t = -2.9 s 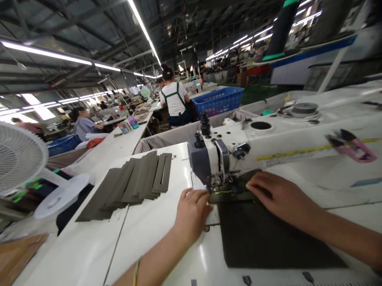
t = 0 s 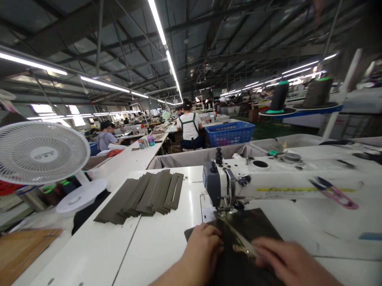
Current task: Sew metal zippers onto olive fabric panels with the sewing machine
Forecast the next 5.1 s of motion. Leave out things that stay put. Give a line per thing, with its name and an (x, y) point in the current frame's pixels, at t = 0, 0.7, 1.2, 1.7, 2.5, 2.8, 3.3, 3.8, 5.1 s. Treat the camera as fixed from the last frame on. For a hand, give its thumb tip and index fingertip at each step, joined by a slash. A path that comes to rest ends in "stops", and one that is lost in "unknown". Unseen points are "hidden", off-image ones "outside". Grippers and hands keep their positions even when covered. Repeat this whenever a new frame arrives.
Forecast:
olive fabric panel with metal zipper: (242, 246) (246, 258) (253, 250) (263, 268) (263, 266) (267, 267) (261, 266) (259, 265) (262, 252)
left hand: (222, 249)/(225, 249) (228, 230)/(232, 233) (235, 231)/(238, 233) (226, 255)/(231, 255) (224, 249)/(229, 236) (221, 250)/(228, 238) (221, 242)/(231, 233) (226, 244)/(233, 234) (229, 247)/(233, 245)
right hand: (260, 247)/(252, 259) (251, 234)/(254, 250) (232, 282)/(227, 284) (270, 249)/(255, 228) (260, 209)/(262, 217) (263, 212)/(264, 216) (238, 233)/(228, 220) (237, 234)/(227, 221) (236, 241)/(228, 226)

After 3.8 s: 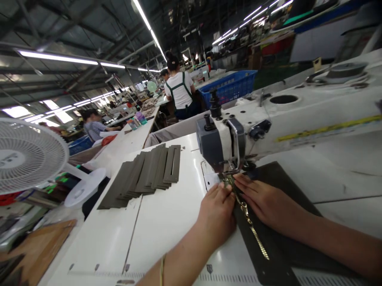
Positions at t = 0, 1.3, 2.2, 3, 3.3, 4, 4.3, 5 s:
olive fabric panel with metal zipper: (272, 222) (276, 210) (256, 191) (253, 186) (255, 186) (258, 186) (262, 185) (260, 182)
left hand: (233, 208)/(239, 196) (236, 211)/(240, 208) (226, 190)/(228, 192) (226, 195)/(230, 193) (230, 193)/(234, 190) (226, 207)/(234, 198) (231, 204)/(236, 202) (235, 202)/(239, 201)
right hand: (244, 196)/(232, 185) (243, 204)/(233, 189) (237, 181)/(229, 180) (232, 181)/(230, 181) (232, 178)/(230, 179) (256, 206)/(236, 197) (253, 206)/(236, 199) (252, 204)/(235, 202)

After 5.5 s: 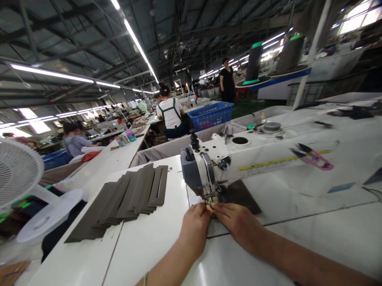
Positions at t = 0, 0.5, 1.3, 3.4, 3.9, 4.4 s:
olive fabric panel with metal zipper: (236, 197) (229, 201) (228, 197) (249, 219) (252, 226) (256, 232)
left hand: (209, 212)/(213, 212) (209, 219)/(215, 220) (207, 209)/(211, 212) (230, 264)/(230, 257) unknown
right hand: (223, 213)/(210, 211) (225, 216)/(215, 213) (222, 203)/(212, 204) unknown

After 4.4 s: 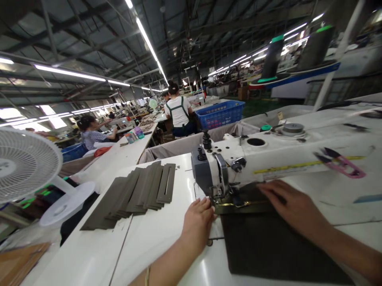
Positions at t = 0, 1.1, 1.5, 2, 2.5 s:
olive fabric panel with metal zipper: (269, 237) (259, 227) (260, 224) (259, 220) (263, 222)
left hand: (214, 214)/(218, 211) (216, 207)/(219, 210) (214, 206)/(218, 207) (216, 207)/(217, 210) (206, 207)/(212, 201)
right hand: (260, 192)/(255, 188) (226, 205)/(219, 207) (226, 204)/(214, 203) (226, 205)/(217, 204) (224, 216)/(225, 197)

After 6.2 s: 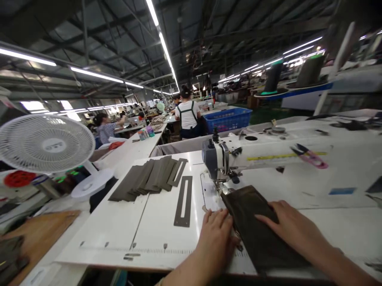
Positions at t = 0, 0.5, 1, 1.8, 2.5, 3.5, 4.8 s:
olive fabric panel with metal zipper: (260, 226) (272, 212) (272, 223) (281, 233) (275, 227) (268, 224) (263, 229)
slotted olive strip: (184, 200) (184, 200) (184, 200) (184, 200) (184, 200) (184, 200) (238, 234)
left hand: (237, 239)/(236, 218) (249, 247)/(239, 220) (264, 246)/(250, 204) (266, 254)/(241, 203) (264, 258)/(237, 199) (204, 240)/(192, 206) (225, 212)/(230, 209)
right hand: (260, 211)/(266, 209) (278, 198)/(283, 200) (274, 208)/(277, 213) (271, 194)/(271, 194) (254, 229)/(243, 210) (241, 222)/(232, 204) (238, 217)/(225, 201)

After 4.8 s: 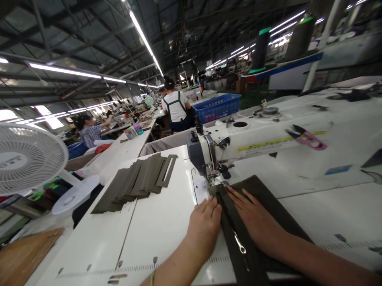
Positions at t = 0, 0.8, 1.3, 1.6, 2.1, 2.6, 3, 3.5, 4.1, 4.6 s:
olive fabric panel with metal zipper: (260, 226) (257, 209) (260, 213) (259, 218) (252, 207) (249, 201) (249, 207) (246, 200) (251, 205) (251, 203)
slotted olive strip: (234, 233) (223, 219) (222, 218) (228, 224) (226, 215) (227, 214) (228, 218) (223, 209) stops
left hand: (217, 214)/(223, 208) (211, 209)/(219, 201) (213, 206)/(221, 201) (217, 206)/(223, 202) (216, 198)/(219, 197) (215, 196)/(218, 194) (216, 198)/(219, 195) (213, 194)/(216, 194) (211, 208)/(218, 202) (218, 210)/(221, 203)
right hand: (233, 215)/(218, 198) (223, 211)/(217, 190) (227, 211)/(219, 191) (233, 212)/(218, 195) (232, 205)/(215, 191) (231, 203)/(215, 189) (230, 203)/(215, 190) (227, 197)/(213, 185) (242, 235)/(227, 232) (240, 237)/(226, 235)

